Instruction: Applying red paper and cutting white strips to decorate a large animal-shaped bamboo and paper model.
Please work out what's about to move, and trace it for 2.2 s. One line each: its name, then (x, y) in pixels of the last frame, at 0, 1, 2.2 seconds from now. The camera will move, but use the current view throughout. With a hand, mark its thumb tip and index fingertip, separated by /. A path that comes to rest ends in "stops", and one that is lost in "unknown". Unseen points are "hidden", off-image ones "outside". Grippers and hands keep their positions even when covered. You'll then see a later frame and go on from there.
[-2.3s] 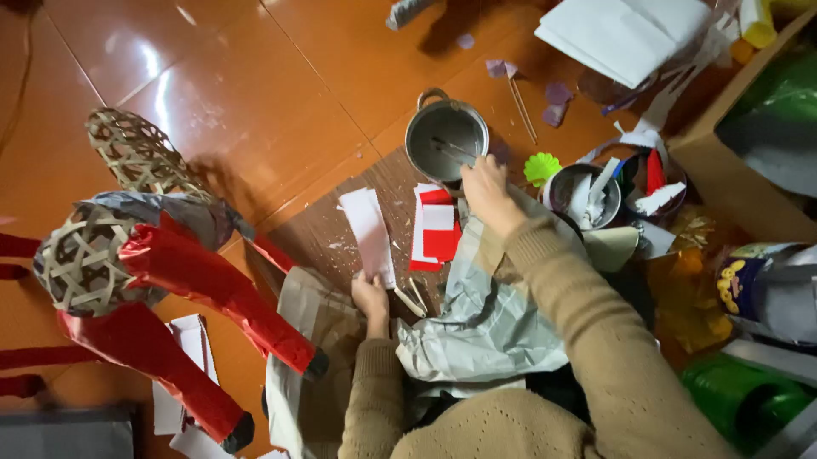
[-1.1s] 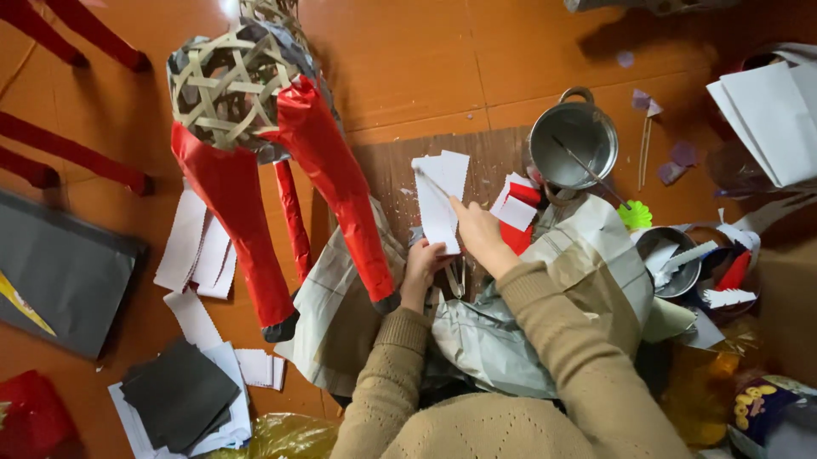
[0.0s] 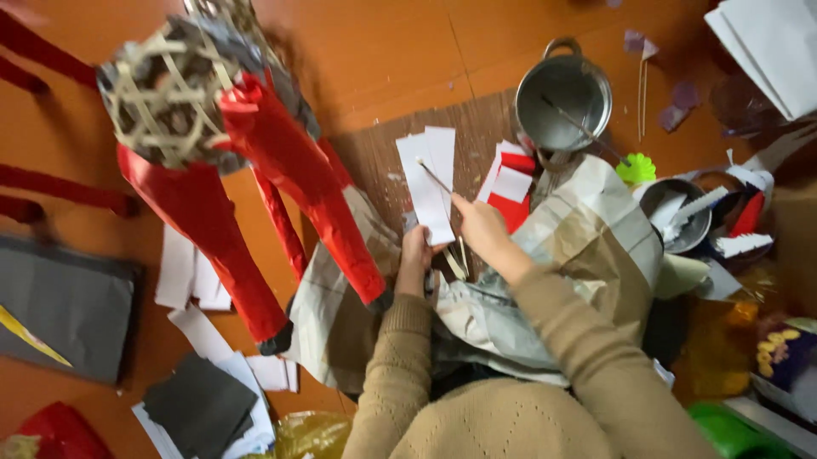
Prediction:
thin glue brush: (438, 180) (441, 179) (557, 177)
red paper strip with white back: (425, 190) (424, 188) (417, 238)
left hand: (428, 225)/(437, 218) (422, 228)/(419, 215) (396, 265)/(380, 262)
right hand: (469, 216)/(454, 195) (467, 211)/(451, 194) (448, 200)/(435, 197)

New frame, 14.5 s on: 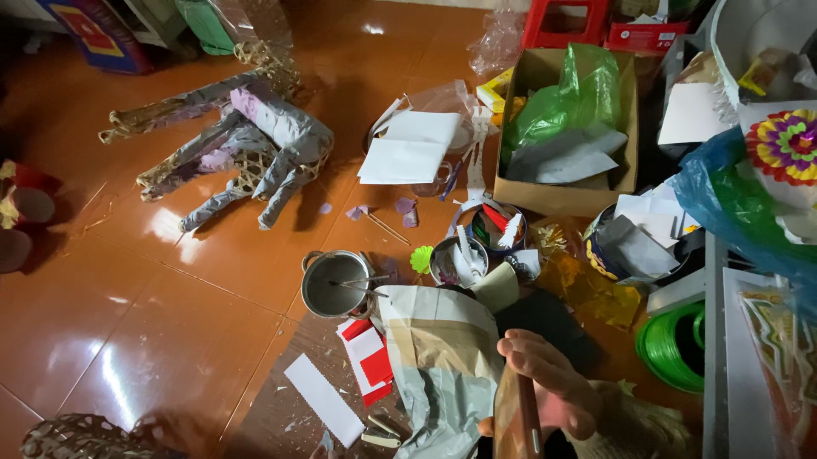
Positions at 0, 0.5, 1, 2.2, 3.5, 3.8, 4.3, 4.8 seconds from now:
thin glue brush: (361, 288) (361, 288) (361, 288) (361, 288) (361, 288) (343, 267) (340, 290) (322, 357)
red paper strip with white back: (324, 399) (324, 399) (324, 399) (316, 352) (255, 398) (246, 408) (251, 396) (262, 405)
smartphone: (517, 414) (516, 413) (519, 411) (445, 307) (534, 338) stops
right hand: (477, 431)/(575, 416) (477, 428)/(576, 417) (464, 429)/(548, 416) (436, 292)/(446, 245) (467, 299)/(467, 273) (348, 287)/(346, 284) (357, 312)/(352, 302) (343, 348)/(335, 349)

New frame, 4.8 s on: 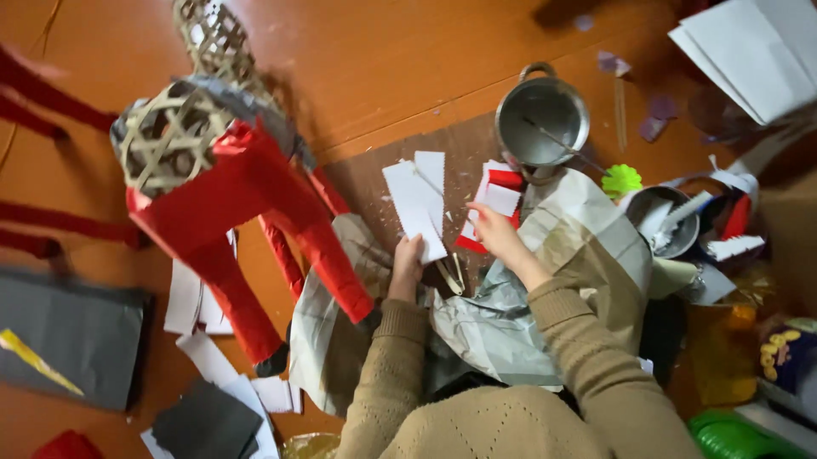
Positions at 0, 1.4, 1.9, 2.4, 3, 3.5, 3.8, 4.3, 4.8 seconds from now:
thin glue brush: (438, 191) (545, 162) stops
red paper strip with white back: (412, 212) (397, 207) (396, 207) (398, 206) (394, 202) (414, 210) (420, 229) (364, 219) (235, 146)
smartphone: (645, 367) (645, 367) (627, 398) (627, 399) (622, 396) (600, 392) stops
left hand: (421, 231)/(424, 225) (406, 237)/(417, 234) (407, 237)/(419, 234) (408, 237)/(420, 236) (404, 233)/(415, 230) (412, 221)/(417, 224) (399, 239)/(415, 234) (296, 266)/(284, 257) (123, 210)/(78, 184)
right hand: (479, 215)/(469, 207) (661, 328)/(675, 315) (630, 429)/(660, 425) (622, 423)/(666, 427) (619, 434)/(653, 417) (652, 297)/(666, 287) (452, 273)/(444, 260) (400, 237)/(393, 224) (262, 122)/(260, 125)

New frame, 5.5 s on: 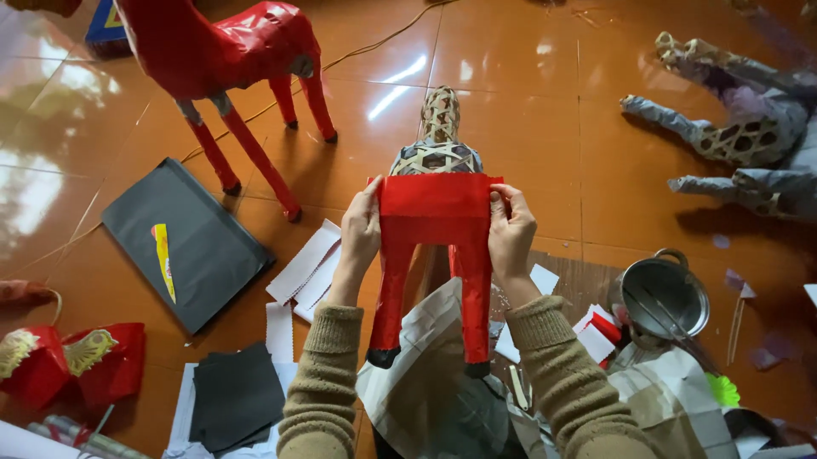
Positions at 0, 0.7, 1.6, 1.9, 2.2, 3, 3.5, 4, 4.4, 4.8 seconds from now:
thin glue brush: (657, 329) (657, 329) (657, 329) (657, 329) (657, 329) (629, 280) (610, 289) (553, 294) (518, 280) (528, 365)
red paper strip with white back: (435, 196) (440, 197) (433, 198) (430, 192) (438, 183) (412, 185) stops
red paper strip with white back: (539, 283) (539, 283) (539, 283) (539, 283) (539, 283) (516, 284) (519, 295) (510, 298) (507, 303) (507, 292)
bamboo animal model with red paper legs: (435, 191) (441, 189) (436, 187) (432, 185) (438, 177) (409, 178) stops
left hand: (376, 199)/(379, 176) (377, 205)/(392, 188) (372, 210)/(391, 201) (371, 202)/(396, 201) (330, 196)/(334, 190) (512, 323)/(497, 304) (510, 320)/(503, 322) (508, 324)/(505, 328) (508, 334)/(509, 331) (497, 326)/(506, 325)
right hand: (495, 192)/(493, 188) (505, 205)/(486, 184) (505, 206)/(485, 179) (502, 203)/(480, 176) (507, 197)/(483, 169) (652, 299)/(651, 299) (605, 321)/(603, 311) (574, 327)/(566, 316) (546, 320)/(536, 296) (557, 403)/(547, 381)

